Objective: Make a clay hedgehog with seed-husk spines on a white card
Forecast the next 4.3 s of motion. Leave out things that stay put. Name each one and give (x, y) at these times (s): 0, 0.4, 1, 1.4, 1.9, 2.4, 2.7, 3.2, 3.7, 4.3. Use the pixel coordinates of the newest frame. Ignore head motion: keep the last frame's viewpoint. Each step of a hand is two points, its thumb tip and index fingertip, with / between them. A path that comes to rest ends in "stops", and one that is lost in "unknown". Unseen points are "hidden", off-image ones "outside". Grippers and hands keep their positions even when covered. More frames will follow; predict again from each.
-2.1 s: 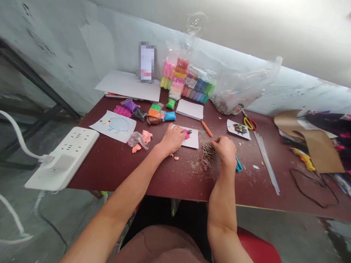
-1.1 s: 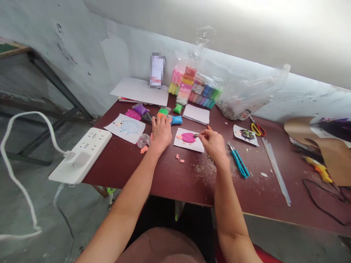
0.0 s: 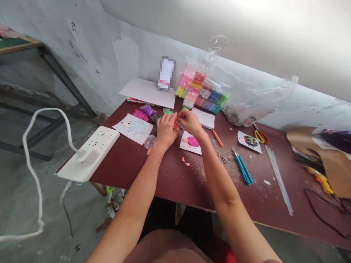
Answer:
small bag of orange clay: (177, 123) (188, 129) (185, 134) (185, 133) (190, 124) (188, 125) (190, 125) (187, 127) (187, 128) (185, 126)
left hand: (173, 126)/(177, 115) (194, 128)/(191, 133) (191, 126)/(189, 132) (190, 130)/(190, 132) (193, 125)/(187, 130) (191, 124)/(185, 129) (189, 126)/(186, 122) (185, 130)/(187, 129) (185, 128)/(184, 124) (184, 127)/(185, 119)
right hand: (178, 119)/(176, 120) (191, 125)/(191, 124) (194, 125)/(194, 125) (193, 129)/(190, 132) (185, 128)/(190, 131) (188, 124)/(193, 126) (186, 125)/(191, 129) (193, 129)/(191, 127) (189, 129)/(194, 127) (192, 127)/(191, 129)

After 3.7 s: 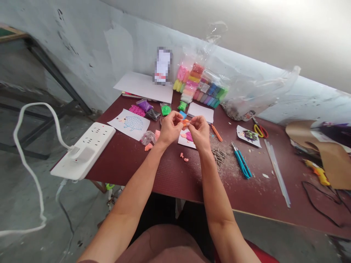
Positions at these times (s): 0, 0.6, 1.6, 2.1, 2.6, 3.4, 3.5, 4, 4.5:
small bag of orange clay: (185, 123) (183, 121) (170, 119) (164, 119) (164, 115) stops
small piece of orange clay: hidden hidden (197, 121) (207, 131) (200, 134) hidden hidden hidden (172, 132)
dark seed husk: hidden hidden hidden (208, 136) (206, 136) (203, 135) (201, 135) stops
left hand: (183, 123)/(182, 119) (182, 122)/(183, 113) (176, 118)/(179, 117) (161, 117)/(166, 114) (202, 136)/(200, 134) (172, 126)/(178, 127) (175, 126)/(178, 127) (172, 127)/(175, 129) (189, 138)/(196, 137)
right hand: (187, 124)/(193, 122) (190, 122)/(189, 123) (199, 121)/(195, 123) (210, 129)/(207, 131) (199, 133)/(199, 136) (204, 136)/(202, 133) (201, 136)/(200, 137) (199, 136)/(197, 138) (197, 137)/(195, 140)

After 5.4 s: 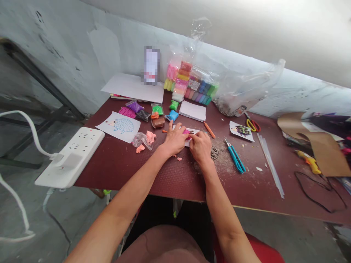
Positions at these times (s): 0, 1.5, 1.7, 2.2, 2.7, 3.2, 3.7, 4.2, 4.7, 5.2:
dark seed husk: hidden hidden (208, 145) (195, 134) (193, 134) stops
dark seed husk: hidden hidden hidden hidden hidden hidden hidden hidden (211, 146) (206, 133)
right hand: (192, 138)/(187, 136) (211, 145)/(208, 143) (209, 146)/(209, 146) (197, 134)/(193, 134) (194, 134)/(194, 135) (192, 134)/(195, 135) (193, 135)/(193, 136) (214, 142)/(212, 142) (212, 146)/(211, 149) (205, 134)/(204, 136)

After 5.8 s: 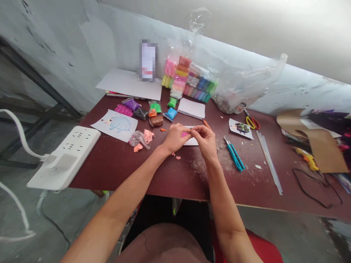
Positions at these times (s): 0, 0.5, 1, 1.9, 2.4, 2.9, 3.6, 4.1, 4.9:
dark seed husk: hidden hidden hidden hidden hidden hidden (213, 138) (196, 138) (190, 135)
left hand: (193, 134)/(192, 135) (184, 134)/(187, 137) (183, 136)/(187, 139) (183, 137)/(187, 138) stops
right hand: (191, 130)/(192, 131) (198, 135)/(197, 137) (195, 135)/(193, 138) (194, 135)/(193, 139) (198, 134)/(196, 138) (213, 148)/(210, 147) (215, 140)/(213, 140) (198, 139)/(196, 138) (192, 137)/(188, 137)

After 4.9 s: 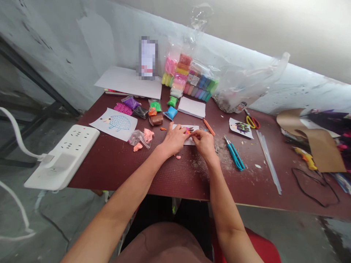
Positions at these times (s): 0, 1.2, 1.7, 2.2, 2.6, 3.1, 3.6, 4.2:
dark seed husk: hidden (212, 144) (207, 130) (191, 127) stops
right hand: (193, 137)/(188, 136) (213, 144)/(212, 145) (208, 132)/(205, 131) (193, 127)/(190, 127) (193, 128)/(189, 126) (193, 128)/(188, 127) (207, 126)/(203, 126) (214, 145)/(213, 145)

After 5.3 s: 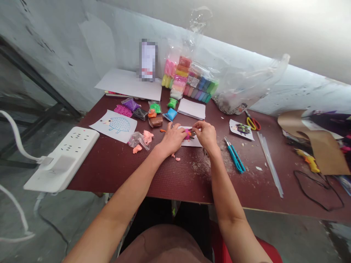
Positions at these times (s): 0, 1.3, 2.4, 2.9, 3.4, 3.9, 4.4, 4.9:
dark seed husk: hidden hidden (214, 135) (192, 129) (191, 131) stops
right hand: (194, 129)/(191, 129) (192, 130)/(191, 131) (214, 136)/(212, 136) (193, 130)/(191, 131) (193, 128)/(192, 131) (193, 128)/(192, 130) (203, 129)/(201, 130) (211, 147)/(211, 147)

